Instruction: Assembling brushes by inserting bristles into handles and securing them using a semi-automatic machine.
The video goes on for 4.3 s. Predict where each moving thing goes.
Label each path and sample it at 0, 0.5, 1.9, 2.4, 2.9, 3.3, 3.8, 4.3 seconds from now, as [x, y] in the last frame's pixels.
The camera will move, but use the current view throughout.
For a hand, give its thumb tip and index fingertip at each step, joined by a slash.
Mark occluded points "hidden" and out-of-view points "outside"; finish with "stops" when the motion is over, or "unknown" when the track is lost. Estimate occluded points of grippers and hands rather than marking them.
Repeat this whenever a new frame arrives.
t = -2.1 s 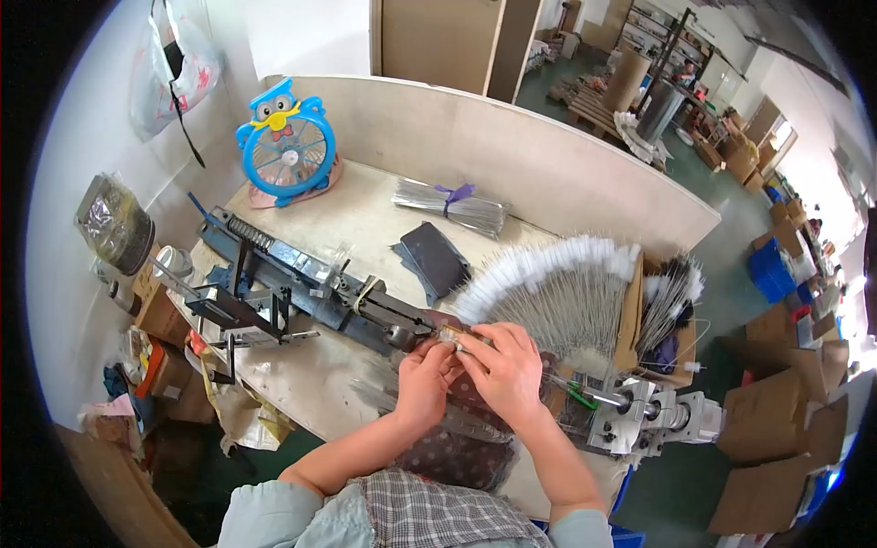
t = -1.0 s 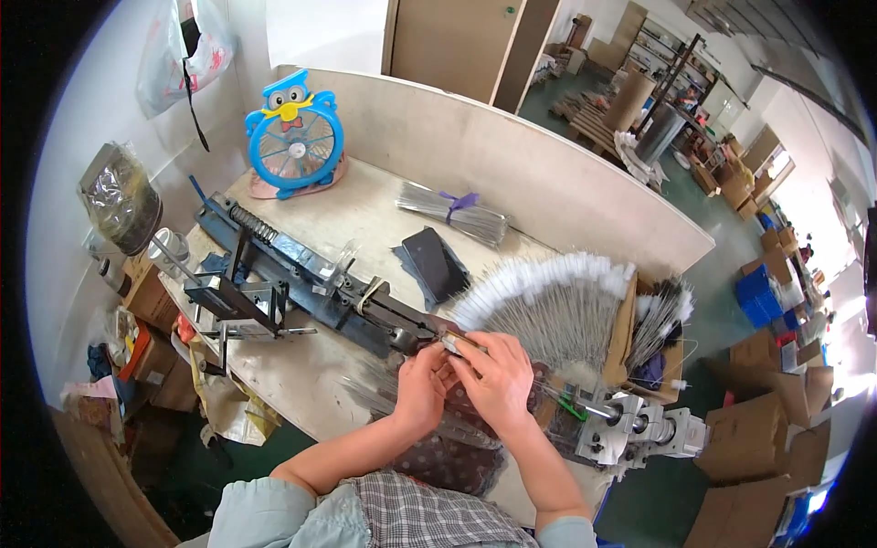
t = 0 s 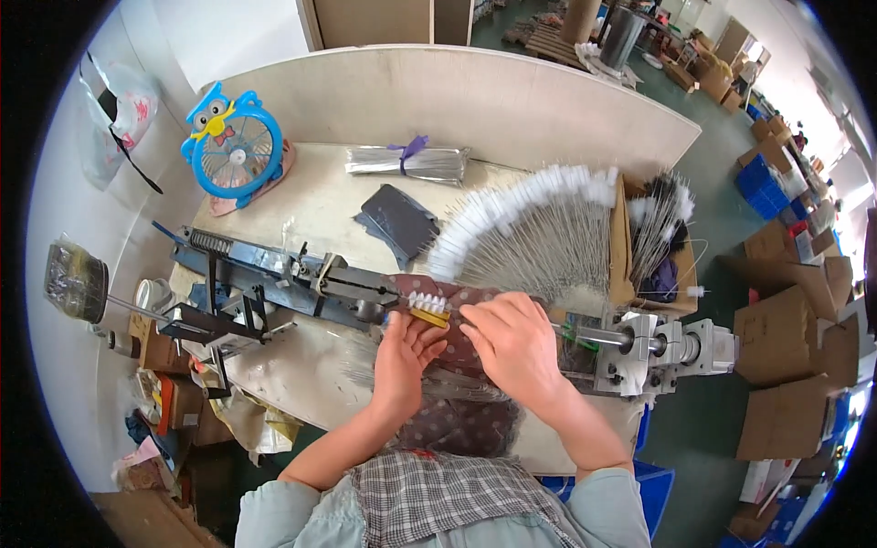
brass bristle comb tool: [430, 318] [425, 320] [425, 320] [425, 320] [425, 320] [425, 320] [420, 318] [435, 340]
white-wrapped clamp lever: hidden [407, 344] [407, 344] [407, 344] [324, 326] [416, 344] [393, 338] [406, 343]
wire brush with white bristles: [477, 312] [477, 312] [502, 316] [477, 296] hidden hidden hidden hidden
wire brush with white bristles: hidden hidden hidden [511, 310] [486, 320] [482, 312] stops
left hand: [388, 314]/[425, 308] [222, 370]/[237, 369] [541, 352]/[543, 337] [526, 307]/[530, 290] [342, 331]/[370, 357] [418, 335]/[402, 353] [410, 346]/[399, 341] [276, 339]/[284, 342]
right hand: [470, 329]/[470, 313] [454, 395]/[463, 390] [608, 307]/[605, 295] [551, 325]/[553, 323] [406, 306]/[410, 302] [418, 303]/[423, 299] [427, 325]/[427, 306] [447, 345]/[449, 334]

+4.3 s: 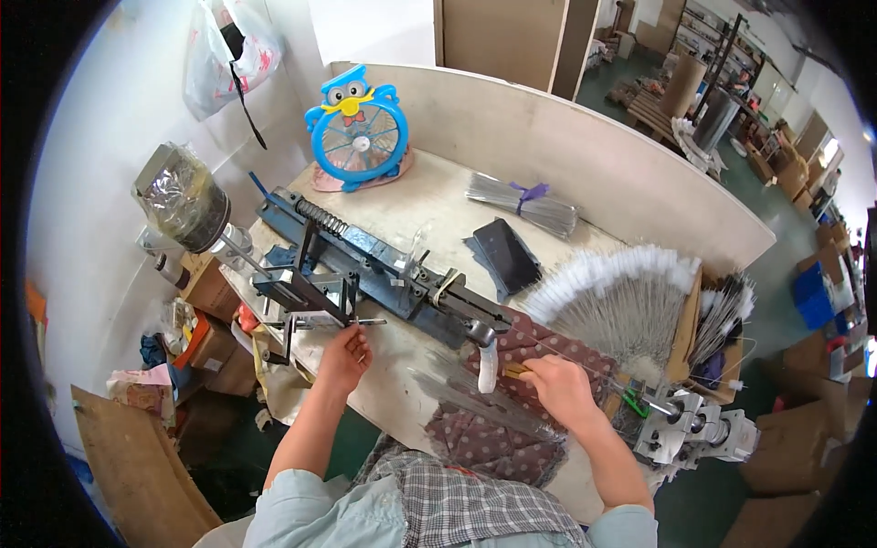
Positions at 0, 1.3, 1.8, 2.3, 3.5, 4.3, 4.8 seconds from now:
brass bristle comb tool: [515, 370] [545, 327] [528, 339] [529, 332] [535, 339] [519, 357] [525, 357]
wire brush with white bristles: [559, 355] [559, 355] [559, 355] [559, 355] [574, 357] [617, 368] [617, 368]
tuft of white bristles: hidden [545, 333] [534, 331] [545, 333] [536, 336] [590, 350] [590, 350]
left hand: [350, 325]/[358, 330] [516, 340]/[521, 345] [502, 328]/[529, 340] [513, 341]/[516, 340] [519, 340]/[524, 340] [494, 352]/[503, 347] [268, 340]/[271, 324]
right hand: [525, 377]/[529, 368] [553, 338]/[556, 326] [538, 341]/[542, 331] [532, 352]/[535, 333] [540, 355]/[548, 336] [545, 396]/[549, 386] [537, 419]/[539, 417]

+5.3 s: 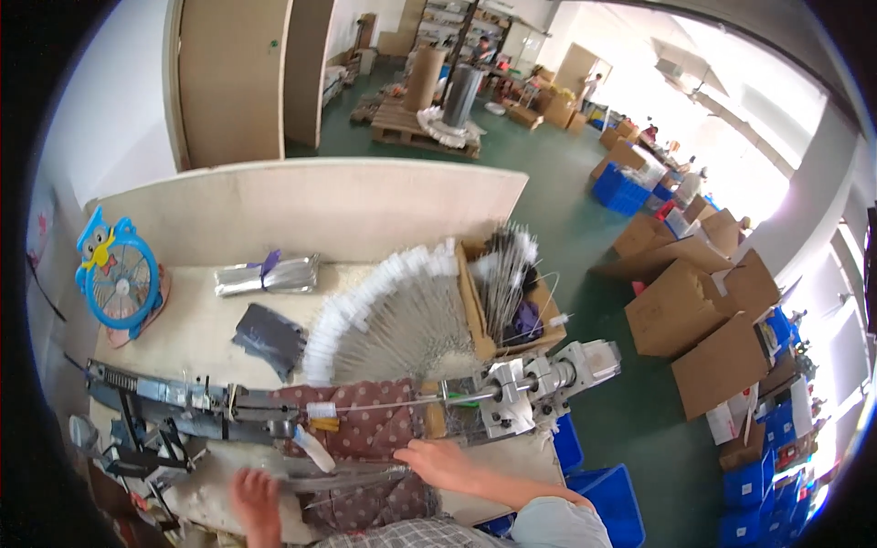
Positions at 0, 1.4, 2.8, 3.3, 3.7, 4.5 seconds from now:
brass bristle comb tool: [325, 423] hidden [318, 423] [328, 442] [353, 398] [299, 398]
white-wrapped clamp lever: [314, 449] [314, 449] [289, 444] stops
wire brush with white bristles: [367, 406] [337, 370] hidden hidden hidden hidden
tuft of white bristles: hidden hidden hidden hidden [328, 424] [299, 406]
left hand: [231, 486]/[241, 470] [384, 403]/[387, 393] [316, 447]/[305, 449] [189, 470]/[201, 471] [322, 439]/[330, 440] [298, 417]/[309, 420]
right hand: [410, 463]/[396, 457] [421, 400]/[421, 395] [324, 429]/[321, 416] [330, 445]/[329, 433] [363, 399]/[359, 389] [311, 403]/[311, 395]

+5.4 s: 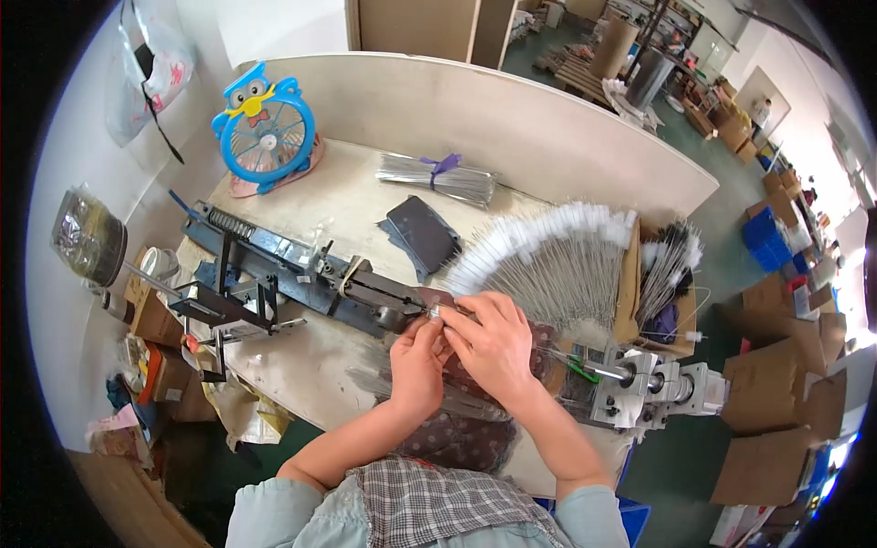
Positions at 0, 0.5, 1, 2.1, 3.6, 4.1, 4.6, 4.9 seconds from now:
brass bristle comb tool: [447, 311] [446, 315] [454, 317] [445, 336] stops
wire brush with white bristles: [488, 329] [490, 330] [499, 334] [490, 331] [516, 379] [560, 346] [493, 321] hidden
wire brush with white bristles: hidden hidden hidden hidden hidden [547, 285] [532, 309] [521, 324]
tuft of white bristles: [434, 312] [443, 315] [451, 316] [447, 315] [470, 388] [461, 347] [454, 311] hidden
left hand: [433, 321]/[442, 318] [439, 323]/[445, 314] [440, 322]/[448, 316] [404, 351]/[410, 336] [415, 377]/[434, 405] [563, 358]/[558, 345] [557, 340]/[564, 333] [534, 346]/[545, 331]
right hand: [454, 329]/[453, 309] [460, 334]/[456, 314] [466, 334]/[466, 316] [490, 394]/[492, 390] [590, 393]/[586, 381] [595, 339]/[595, 330] [585, 338]/[588, 333] [561, 357]/[562, 353]

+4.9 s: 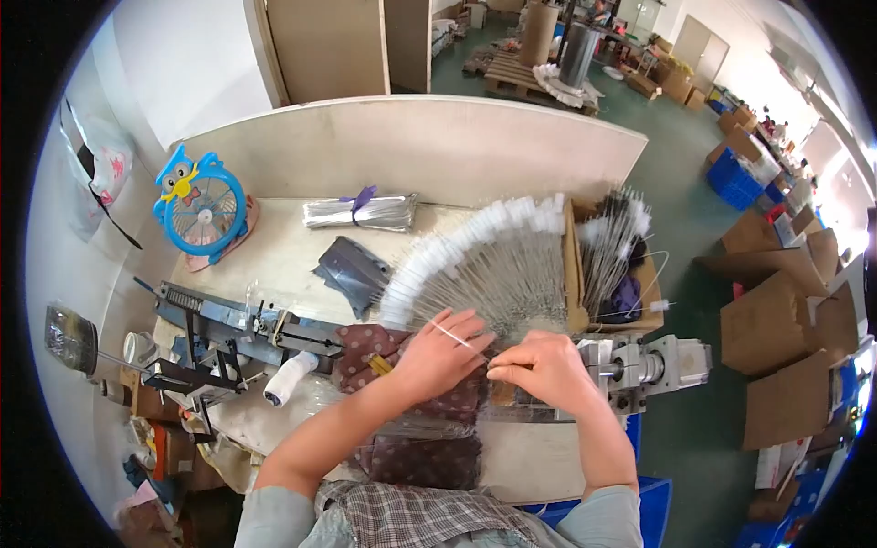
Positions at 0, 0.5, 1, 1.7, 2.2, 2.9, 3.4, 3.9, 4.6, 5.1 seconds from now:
brass bristle comb tool: [380, 366] [380, 366] [380, 366] [380, 366] [396, 382] [414, 349] [445, 353] [453, 367] [389, 354] [382, 351]
white-wrapped clamp lever: [289, 377] [289, 377] [300, 377] [357, 392] [348, 380] stops
wire brush with white bristles: [458, 338] [443, 338] [433, 348] [428, 351] stops
tuft of white bristles: hidden hidden hidden hidden hidden [388, 373] [423, 348] [420, 345] [383, 347] [376, 346]
left hand: [475, 358]/[483, 341] [339, 405]/[343, 397] [321, 388]/[337, 386] [367, 375]/[375, 381] [291, 379]/[300, 379] [369, 384]/[378, 386] [417, 360]/[427, 359] [409, 355]/[419, 356] [365, 353]/[390, 362] [349, 351]/[373, 347]
right hand: [496, 367]/[497, 362] [489, 364]/[492, 357] [367, 349]/[367, 345] [408, 385]/[404, 374] [401, 387]/[407, 376] [433, 355]/[430, 341] [458, 356]/[458, 345] [463, 368]/[460, 356] [391, 348]/[394, 342] [379, 360]/[379, 335]

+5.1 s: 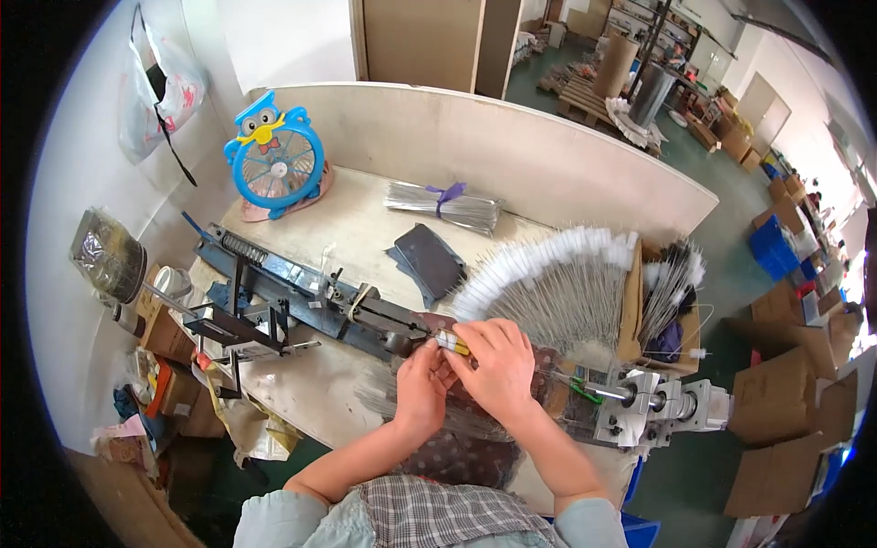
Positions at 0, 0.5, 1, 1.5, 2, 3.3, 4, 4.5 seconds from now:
white-wrapped clamp lever: [418, 370] [418, 370] [418, 370] [418, 370] [418, 370] [418, 370] [418, 370] [439, 380]
left hand: [422, 339]/[445, 340] [447, 347]/[451, 345] [436, 345]/[447, 341] [446, 348]/[448, 344] [447, 348]/[446, 346] [414, 366]/[435, 359] [221, 373]/[235, 375] [460, 380]/[458, 381]
right hand: [452, 353]/[461, 330] [470, 360]/[468, 341] [458, 357]/[464, 333] [469, 358]/[469, 343] [465, 357]/[466, 334] [502, 396]/[504, 381] [496, 449]/[503, 446] [512, 444]/[512, 436]

